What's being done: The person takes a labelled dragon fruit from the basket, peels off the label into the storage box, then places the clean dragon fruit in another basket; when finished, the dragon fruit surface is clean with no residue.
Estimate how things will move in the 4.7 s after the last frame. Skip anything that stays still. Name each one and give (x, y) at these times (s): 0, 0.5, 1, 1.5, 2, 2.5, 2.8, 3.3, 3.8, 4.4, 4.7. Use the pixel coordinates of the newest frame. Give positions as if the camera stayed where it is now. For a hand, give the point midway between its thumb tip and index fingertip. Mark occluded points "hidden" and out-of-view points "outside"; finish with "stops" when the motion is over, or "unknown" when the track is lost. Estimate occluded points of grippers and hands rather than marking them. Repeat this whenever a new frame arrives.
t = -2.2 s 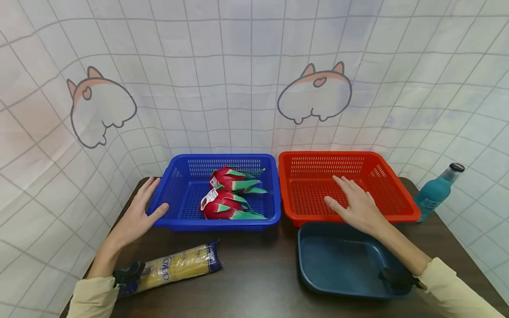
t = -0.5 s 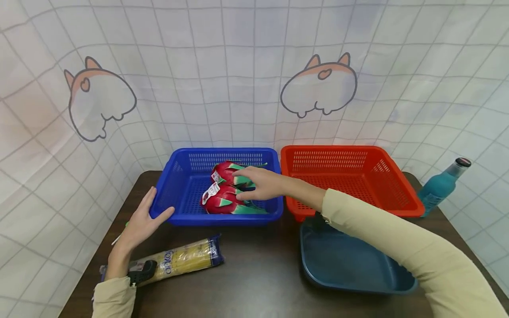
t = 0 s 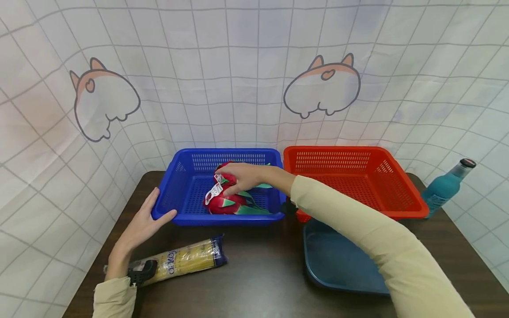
red dragon fruit with green tips: (231, 202) (231, 202) (231, 202) (231, 202) (231, 202) (231, 202) (229, 202) (229, 201) (222, 198) (218, 181) (218, 177)
white and red sticker label: (213, 193) (213, 193) (213, 193) (213, 193) (213, 193) (213, 193) (212, 197) (212, 196) (206, 190) (207, 168) (207, 163)
right hand: (221, 184) (212, 191) (211, 195) (211, 197) (213, 200) (215, 202) (214, 203) (215, 201) (209, 196) (206, 175) (207, 169)

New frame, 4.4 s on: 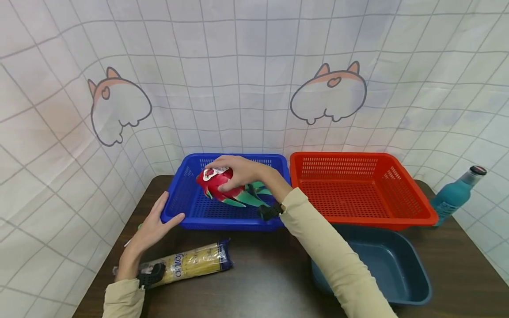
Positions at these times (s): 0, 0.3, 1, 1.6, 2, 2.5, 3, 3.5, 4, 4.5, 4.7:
red dragon fruit with green tips: (226, 185) (226, 182) (219, 195) (224, 231) (245, 263) (255, 291) (253, 296) (252, 295) (253, 294) (253, 291) (255, 290)
white and red sticker label: (215, 172) (215, 167) (212, 181) (218, 217) (236, 253) (241, 281) (235, 293) (235, 293) (236, 288) stops
right hand: (214, 179) (215, 174) (211, 189) (218, 223) (234, 258) (240, 284) (235, 292) (235, 287) (239, 281) (244, 283) (245, 282)

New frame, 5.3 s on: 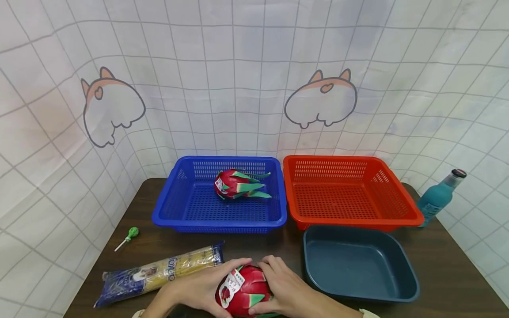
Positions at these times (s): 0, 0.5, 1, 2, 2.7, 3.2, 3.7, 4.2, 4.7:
right hand: (250, 283) (251, 284) (245, 280) (240, 282) (240, 281) stops

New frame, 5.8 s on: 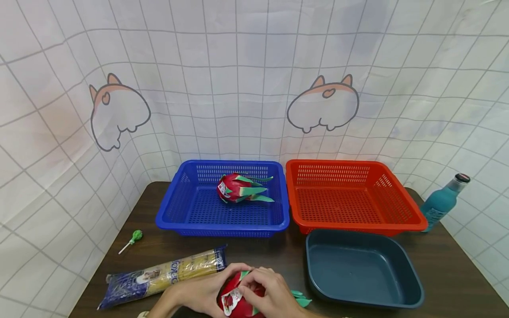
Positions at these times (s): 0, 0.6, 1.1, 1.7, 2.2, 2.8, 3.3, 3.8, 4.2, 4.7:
white and red sticker label: (231, 300) (231, 303) (230, 303) (230, 304) (230, 303) (243, 276) (310, 237) (327, 250) (324, 251) (325, 255)
right hand: (240, 284) (239, 285) (239, 286) (240, 287) (240, 286) (255, 258) (315, 230) (330, 244) (328, 247) (329, 252)

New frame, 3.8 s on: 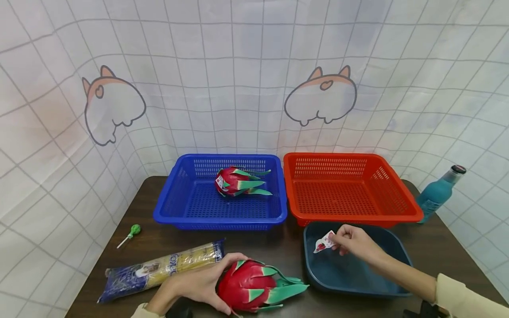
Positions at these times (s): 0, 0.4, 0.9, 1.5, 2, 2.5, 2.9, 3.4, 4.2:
right hand: (328, 236) (325, 239) (326, 243) (331, 252) (330, 243) (378, 191) (405, 187) (392, 198) (396, 197)

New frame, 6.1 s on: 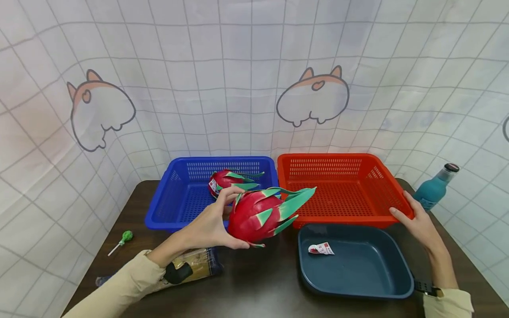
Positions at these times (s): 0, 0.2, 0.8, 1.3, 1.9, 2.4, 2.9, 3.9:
red dragon fruit with green tips: (261, 216) (272, 207) (307, 177) (334, 163) (345, 179) (339, 181) stops
left hand: (247, 213) (257, 205) (296, 177) (323, 162) (336, 175) (328, 175) (327, 176) (337, 169)

